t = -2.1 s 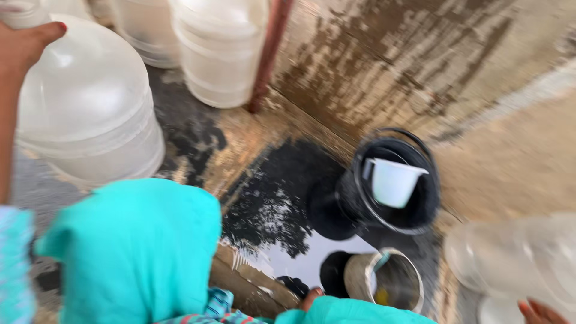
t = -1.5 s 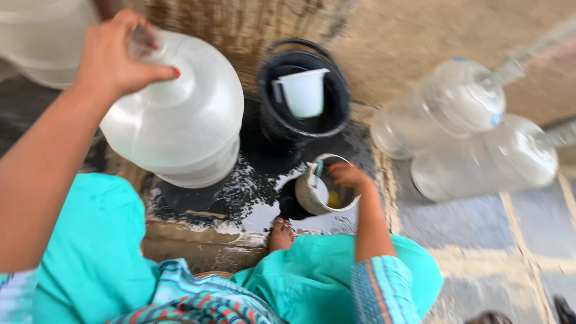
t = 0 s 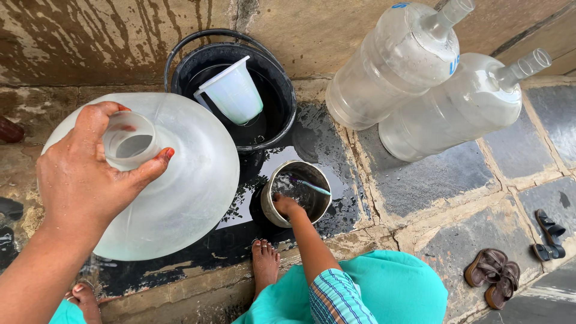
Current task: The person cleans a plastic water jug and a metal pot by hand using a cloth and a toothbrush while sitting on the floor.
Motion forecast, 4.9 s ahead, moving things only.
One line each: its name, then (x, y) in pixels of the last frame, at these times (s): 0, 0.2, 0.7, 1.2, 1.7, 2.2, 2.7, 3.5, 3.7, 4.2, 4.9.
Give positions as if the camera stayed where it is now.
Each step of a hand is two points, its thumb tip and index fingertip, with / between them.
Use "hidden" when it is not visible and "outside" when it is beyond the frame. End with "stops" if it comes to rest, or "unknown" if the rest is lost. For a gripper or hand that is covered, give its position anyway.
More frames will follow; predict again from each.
large translucent plastic water jug: (144, 174) (145, 173) (149, 178) (152, 194) (159, 203) (157, 195) (165, 200) (174, 207) stops
handful of dark gravel: hidden hidden (268, 203) (288, 199) (290, 195) (293, 202) (306, 179) (254, 105) (254, 106) (251, 108) (243, 114)
left hand: (173, 155)/(121, 116) (175, 152)/(127, 113) (184, 156)/(137, 116) (191, 166)/(151, 126) (201, 167)/(162, 125) (198, 156)/(155, 119) (215, 159)/(162, 110) (233, 168)/(204, 120) (235, 166)/(208, 120) (239, 164)/(211, 117) (237, 162)/(209, 114)
right hand: (269, 201)/(274, 195) (259, 208)/(261, 203) (274, 191)/(266, 195) (295, 187)/(289, 185) (296, 182)/(293, 180) (302, 191)/(298, 184) (318, 172)/(318, 164) (269, 81)/(257, 73) (274, 79)/(259, 75) (266, 87)/(253, 79) (260, 82)/(243, 90)

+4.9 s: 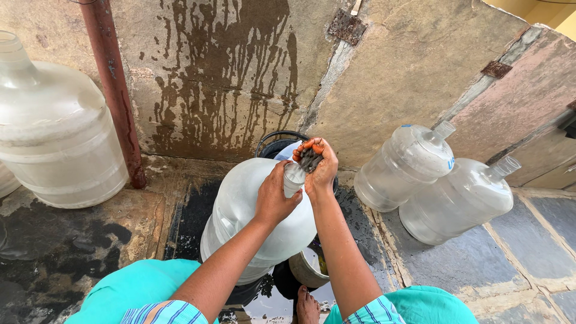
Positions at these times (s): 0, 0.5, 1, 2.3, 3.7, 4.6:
large translucent plastic water jug: (256, 216) (256, 213) (248, 209) (245, 192) (254, 202) (276, 225)
handful of dark gravel: hidden hidden hidden (314, 237) (326, 244) (365, 188)
left hand: (300, 193)/(288, 161) (300, 189)/(285, 158) (277, 187)/(256, 160) (264, 181)/(246, 156) (281, 187)/(264, 160) (340, 213)/(338, 184)
right hand: (321, 142)/(312, 146) (320, 140)/(310, 141) (348, 209)/(338, 213) (324, 227)/(315, 229) (334, 233)/(332, 234) (377, 177)/(371, 174)

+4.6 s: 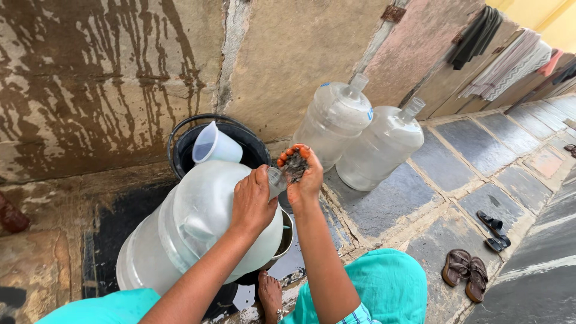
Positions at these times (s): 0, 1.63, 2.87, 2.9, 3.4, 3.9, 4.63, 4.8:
large translucent plastic water jug: (203, 229) (184, 210) (145, 255) (146, 254) (143, 238) (140, 220) (123, 262) (118, 267)
purple and teal toothbrush: (272, 225) (272, 225) (272, 225) (272, 225) (272, 225) (266, 235) (234, 199) (169, 158)
left hand: (273, 197)/(265, 167) (232, 193)/(211, 161) (151, 219)/(136, 205) (151, 219)/(135, 205) unknown
right hand: (305, 150)/(298, 149) (266, 211)/(269, 207) (276, 319)/(275, 305) outside/(276, 318) outside (275, 236)/(272, 228) (255, 185)/(256, 186) (219, 142)/(210, 139)

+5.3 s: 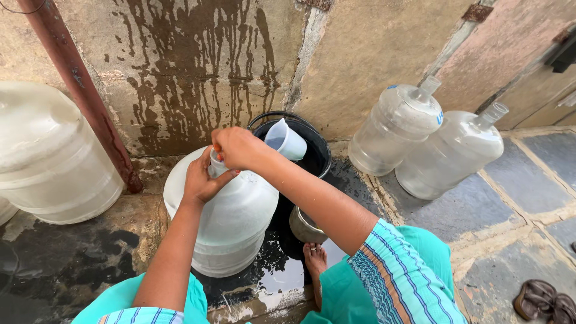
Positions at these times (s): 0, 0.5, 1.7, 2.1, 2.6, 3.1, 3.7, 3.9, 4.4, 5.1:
large translucent plastic water jug: (221, 209) (231, 203) (232, 210) (233, 211) (235, 208) (236, 207) (233, 208) (232, 210) (233, 210) (219, 184)
purple and teal toothbrush: (249, 137) (235, 142) (246, 130) (240, 139) (236, 147) (244, 148) (243, 146) (251, 135) (255, 135) (238, 152)
left hand: (238, 173)/(227, 153) (239, 167)/(228, 149) (243, 177)/(237, 156) (246, 182)/(239, 158) (249, 182)/(241, 157) (250, 185)/(244, 158) (245, 183)/(240, 156) (238, 184)/(242, 156) (228, 185)/(240, 160) (231, 186)/(235, 138)
right hand: (219, 158)/(218, 146) (230, 124)/(228, 130) (260, 95)/(256, 104) (243, 109)/(238, 115) (233, 123)/(237, 134) (237, 126)/(241, 140) (239, 121)/(237, 128) (261, 106)/(260, 113) (266, 111)/(263, 118) (236, 141)/(233, 150)

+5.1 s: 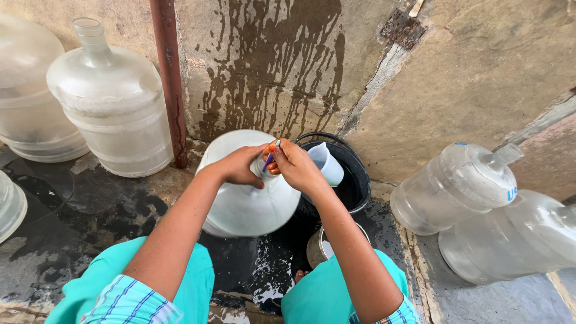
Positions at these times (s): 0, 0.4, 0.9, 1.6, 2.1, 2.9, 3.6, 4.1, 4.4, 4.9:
purple and teal toothbrush: (270, 158) (280, 148) (282, 148) (267, 162) (269, 160) (278, 157) (275, 164) (283, 156) stops
left hand: (259, 188)/(276, 144) (246, 178)/(270, 156) (249, 178)/(269, 160) (247, 181)/(272, 159) (247, 183)/(274, 159) (250, 187)/(277, 169) (248, 187)/(276, 164) (279, 192)/(278, 152) (269, 195)/(279, 156) (255, 188)/(274, 159)
right hand: (274, 147)/(269, 155) (297, 131)/(289, 133) (298, 130)/(291, 132) (270, 151)/(269, 151) (274, 142)/(273, 152) (290, 143)/(284, 143) (282, 149)/(279, 146) (290, 145)/(287, 142) (293, 146)/(287, 143) (298, 141)/(290, 140)

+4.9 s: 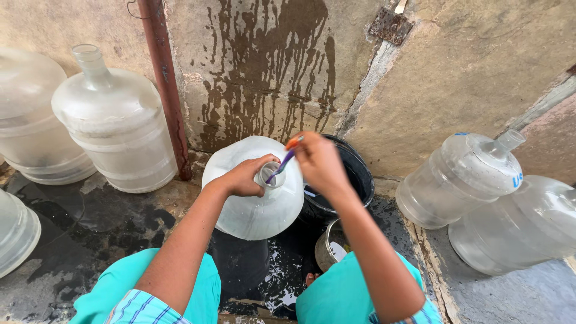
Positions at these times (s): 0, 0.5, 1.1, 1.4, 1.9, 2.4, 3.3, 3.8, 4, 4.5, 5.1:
purple and teal toothbrush: (284, 162) (279, 165) (285, 163) (271, 174) (274, 171) (279, 169) (278, 163) (282, 161) (264, 173) stops
left hand: (259, 194)/(277, 165) (257, 192)/(280, 166) (257, 192)/(279, 169) (257, 189)/(281, 162) (284, 197)/(275, 159) (264, 201)/(276, 162) (252, 193)/(271, 164) (251, 192)/(271, 165) (254, 192)/(269, 156) (252, 193)/(270, 162) (252, 195)/(271, 161)
right hand: (298, 147)/(291, 146) (289, 152)/(281, 148) (296, 148)/(292, 146) (278, 164)/(273, 160) (282, 157)/(279, 156) (283, 153)/(282, 160) (295, 154)/(289, 152) (300, 146)/(295, 150) (269, 161)/(267, 158) stops

